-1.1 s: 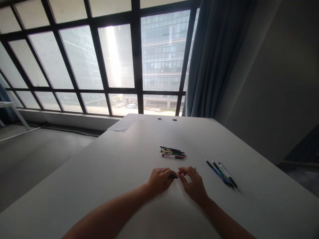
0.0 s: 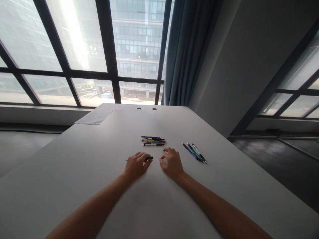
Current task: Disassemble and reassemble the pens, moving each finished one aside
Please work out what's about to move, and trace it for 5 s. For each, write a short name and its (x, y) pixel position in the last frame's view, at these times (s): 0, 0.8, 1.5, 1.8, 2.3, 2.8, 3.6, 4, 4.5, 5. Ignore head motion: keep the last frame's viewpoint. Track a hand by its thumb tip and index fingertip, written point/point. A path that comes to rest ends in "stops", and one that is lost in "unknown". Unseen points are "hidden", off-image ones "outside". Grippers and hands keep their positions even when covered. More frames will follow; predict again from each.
black pen: (148, 159) (149, 163) (150, 163) (150, 163) (149, 160) (152, 160) (142, 157) (141, 158) (144, 160) (142, 153)
thin ink refill: hidden (165, 161) (159, 167) (159, 167) (164, 159) (159, 160) (162, 161) (162, 161) (162, 160) (167, 153)
left hand: (151, 160)/(150, 159) (152, 163)/(153, 164) (153, 162)/(153, 164) (152, 163)/(153, 164) (148, 163)/(151, 159) (151, 163)/(156, 160) (138, 159)/(147, 158) (126, 147)/(128, 145) (142, 157)/(147, 156) (143, 155)/(145, 153)
right hand: (161, 159)/(162, 160) (163, 160)/(162, 162) (169, 155)/(170, 158) (168, 157)/(168, 158) (166, 160)/(164, 162) (160, 161)/(158, 159) (176, 151)/(174, 150) (186, 147)/(185, 145) (164, 161)/(165, 160) (171, 155)/(169, 157)

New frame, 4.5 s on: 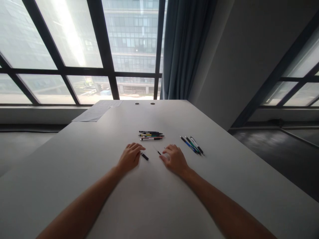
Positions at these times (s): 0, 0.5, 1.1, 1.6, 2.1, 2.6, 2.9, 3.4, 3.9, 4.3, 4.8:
black pen: (143, 155) (141, 148) (139, 150) (140, 151) (143, 153) (148, 157) stops
thin ink refill: (160, 154) (165, 147) (162, 150) (162, 150) (160, 150) (155, 156) stops
small pen spring: hidden hidden hidden hidden hidden hidden hidden hidden (165, 149) (159, 152) (158, 154)
left hand: (140, 152)/(145, 150) (141, 149)/(143, 148) (142, 151)/(141, 152) (143, 152)/(142, 153) (145, 155)/(145, 154) (150, 158)/(150, 158) (151, 158)/(150, 157) (149, 156)/(150, 156) (148, 154)/(151, 153) stops
right hand: (162, 154)/(164, 154) (169, 149)/(168, 150) (165, 151)/(164, 152) (166, 150)/(165, 152) (167, 150)/(163, 152) (158, 157)/(155, 154) (160, 155)/(159, 154) (158, 154)/(158, 153) (166, 147)/(166, 150) (162, 151)/(161, 153) (160, 152)/(159, 154)

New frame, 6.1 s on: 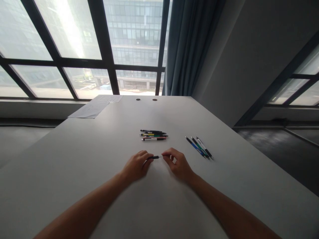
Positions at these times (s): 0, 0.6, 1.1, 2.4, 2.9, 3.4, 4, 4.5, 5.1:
black pen: (153, 157) (154, 158) (155, 160) (161, 156) (167, 159) (169, 167) (167, 168) (175, 170) (179, 155)
left hand: (152, 159)/(155, 157) (153, 160)/(156, 158) (154, 161)/(156, 159) (154, 160)/(156, 155) (152, 164)/(150, 156) stops
right hand: (164, 157)/(162, 157) (162, 158)/(160, 158) (160, 160)/(160, 159) (167, 152)/(167, 158) (154, 168)/(160, 162) (155, 181)/(166, 174) (152, 186)/(165, 172) (161, 170)/(170, 171) (166, 154)/(167, 157)

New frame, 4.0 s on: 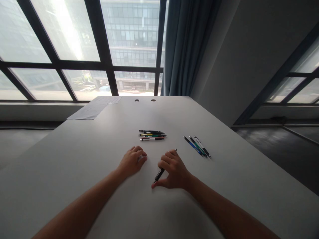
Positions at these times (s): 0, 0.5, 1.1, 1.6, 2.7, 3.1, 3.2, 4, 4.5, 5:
black pen: (164, 167) (171, 168) (177, 154) (160, 159) (189, 140) (208, 144) (209, 145) (208, 142) (213, 148) (213, 148)
blue pen: (193, 146) (193, 146) (193, 146) (193, 146) (193, 146) (193, 146) (193, 146) (200, 140) (203, 143) (203, 143)
green pen: (197, 146) (197, 146) (197, 146) (197, 146) (197, 146) (197, 146) (197, 146) (203, 140) (206, 143) (206, 143)
white pen with black grip: (202, 147) (202, 147) (202, 147) (202, 147) (202, 147) (202, 147) (202, 147) (204, 139) (207, 142) (207, 142)
left hand: (146, 157)/(147, 156) (146, 157)/(147, 156) (146, 157)/(147, 157) (160, 177)/(162, 164) (154, 169)/(164, 160) (151, 164)/(156, 162) (151, 164)/(156, 162) (152, 164)/(155, 164) (151, 163)/(155, 164) (146, 155)/(148, 155)
right hand: (150, 185)/(163, 171) (158, 169)/(168, 170) (164, 153)/(166, 157) (162, 155)/(159, 146) (187, 135)/(187, 128) (207, 144)/(206, 141) (206, 144)/(205, 142) (200, 140)/(204, 136) (167, 141)/(165, 137) (161, 139)/(161, 139)

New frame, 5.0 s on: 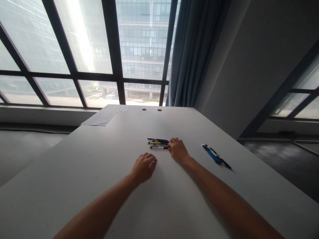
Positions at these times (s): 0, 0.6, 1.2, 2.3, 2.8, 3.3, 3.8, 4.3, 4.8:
white pen with black grip: (160, 147) (162, 159) (165, 157) (165, 158) (167, 157) (172, 163) (169, 162) (165, 159) (163, 160)
left hand: (156, 162)/(158, 162) (154, 161)/(155, 159) (155, 159)/(154, 158) (158, 164)/(159, 161) (159, 164)/(159, 162) (169, 181)/(173, 172) (169, 185)/(173, 171) (157, 158)/(156, 158) (156, 162)/(159, 163)
right hand: (169, 148)/(169, 147) (173, 157)/(170, 157) (173, 158)/(171, 160) (173, 157)/(171, 158) (178, 154)/(175, 151) (174, 157)/(175, 143) (168, 165)/(162, 157) (168, 161)/(170, 164) (168, 161)/(168, 165)

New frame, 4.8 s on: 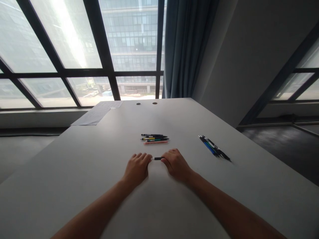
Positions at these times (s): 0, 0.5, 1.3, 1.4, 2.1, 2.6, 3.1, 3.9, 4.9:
white pen with black grip: (154, 159) (154, 159) (153, 161) (153, 161) (153, 160) (153, 160) (152, 159) (147, 155) (150, 156)
chrome pen tip cone: hidden hidden (164, 158) (162, 159) (163, 159) (162, 158) (162, 158) (171, 150) (170, 153)
left hand: (149, 160)/(152, 160) (153, 161)/(153, 161) (151, 161)/(151, 162) (151, 161)/(151, 162) (151, 162)/(151, 163) (151, 161)/(151, 162) (150, 160)/(150, 162) (146, 156)/(146, 156) (149, 158)/(148, 158)
right hand: (161, 158)/(162, 162) (162, 156)/(166, 166) (160, 162)/(160, 157) (162, 160)/(161, 158) (162, 160)/(162, 158) (161, 159)/(162, 157) (162, 159)/(161, 157) (171, 149)/(170, 147) (171, 151)/(172, 147)

